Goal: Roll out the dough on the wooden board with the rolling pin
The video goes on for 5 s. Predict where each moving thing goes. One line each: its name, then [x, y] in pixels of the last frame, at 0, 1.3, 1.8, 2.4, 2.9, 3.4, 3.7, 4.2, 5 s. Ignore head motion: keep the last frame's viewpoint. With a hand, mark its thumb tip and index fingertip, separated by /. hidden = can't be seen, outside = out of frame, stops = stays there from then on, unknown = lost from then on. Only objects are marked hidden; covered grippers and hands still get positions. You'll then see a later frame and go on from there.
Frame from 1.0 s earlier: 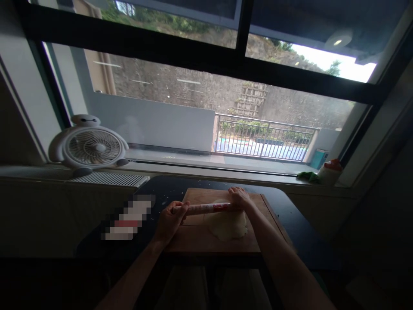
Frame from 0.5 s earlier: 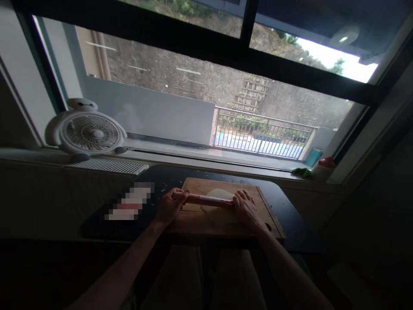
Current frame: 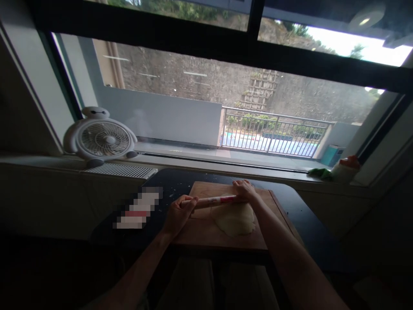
left hand: [198, 200]/[196, 205] [198, 201]/[197, 208] [191, 203]/[190, 207] [189, 202]/[183, 203] [189, 200]/[186, 202] [189, 201]/[186, 202] [189, 201]/[187, 203] [189, 202]/[188, 202] [215, 204]/[216, 205]

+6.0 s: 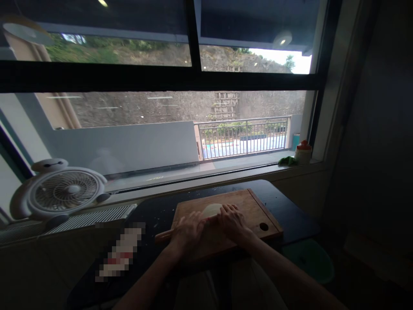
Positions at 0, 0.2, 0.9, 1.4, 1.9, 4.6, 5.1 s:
wooden rolling pin with red and white label: [195, 226] [194, 218] [195, 223] [195, 218] [196, 219] [233, 209] [235, 218]
left hand: [203, 221]/[203, 214] [201, 208]/[201, 205] [206, 217]/[205, 210] [205, 209]/[203, 206] [207, 208]/[205, 206] [218, 208]/[218, 197] [223, 216]/[221, 211]
right hand: [219, 213]/[219, 212] [213, 200]/[215, 204] [218, 215]/[218, 206] [217, 203]/[218, 207] [217, 203]/[218, 207] [251, 199]/[251, 204] [253, 207]/[252, 211]

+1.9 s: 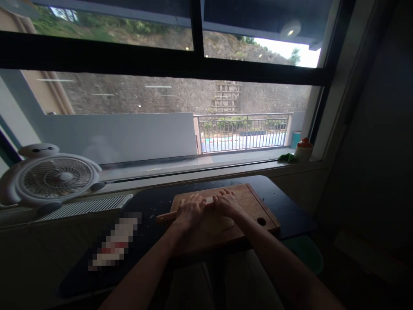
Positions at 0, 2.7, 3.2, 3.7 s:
wooden rolling pin with red and white label: [193, 212] [231, 203] [233, 212] [231, 203]
left hand: [205, 201]/[203, 199] [216, 201]/[217, 191] [221, 210]/[218, 204] [220, 191]/[220, 188]
right hand: [215, 197]/[216, 200] [250, 194]/[249, 199] [251, 202]/[250, 206] [245, 195]/[246, 199]

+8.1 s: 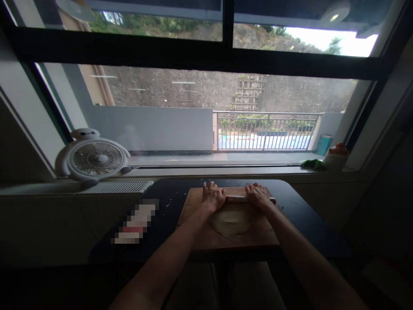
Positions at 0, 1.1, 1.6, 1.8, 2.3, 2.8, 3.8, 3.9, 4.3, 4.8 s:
wooden rolling pin with red and white label: [241, 199] [220, 205] [224, 217] [223, 206] [225, 220] [219, 207] [225, 211] [226, 214] [229, 227] [227, 213]
left hand: [225, 191]/[222, 194] [206, 192]/[204, 194] [212, 210]/[210, 208] [214, 197]/[211, 200] [213, 218]/[210, 216] [209, 196]/[207, 198] [215, 201]/[212, 196] [215, 206]/[213, 201] [215, 226]/[214, 217] [215, 203]/[212, 200]
right hand: [248, 188]/[248, 192] [239, 190]/[240, 189] [241, 213]/[241, 204] [237, 197]/[238, 199] [244, 214]/[242, 210] [231, 192]/[232, 193] [238, 199]/[239, 206] [240, 204]/[239, 208] [249, 229]/[244, 216] [240, 201]/[239, 207]

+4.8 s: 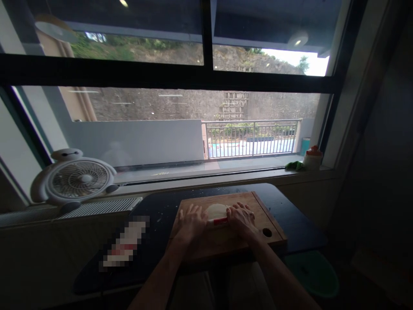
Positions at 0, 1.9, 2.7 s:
right hand: [229, 208]/[229, 214] [229, 208]/[229, 211] [227, 197]/[227, 201]

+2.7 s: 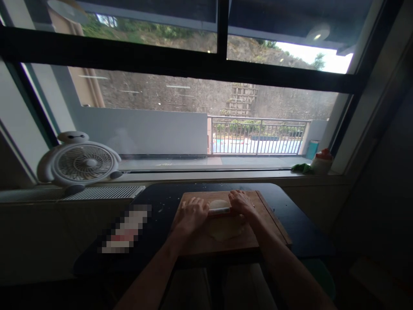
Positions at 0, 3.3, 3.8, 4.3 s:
wooden rolling pin with red and white label: [218, 211] [228, 224] [213, 234] [220, 204]
right hand: [231, 193]/[230, 197] [247, 248]/[244, 232] [235, 263]/[230, 244] [243, 202]/[241, 205]

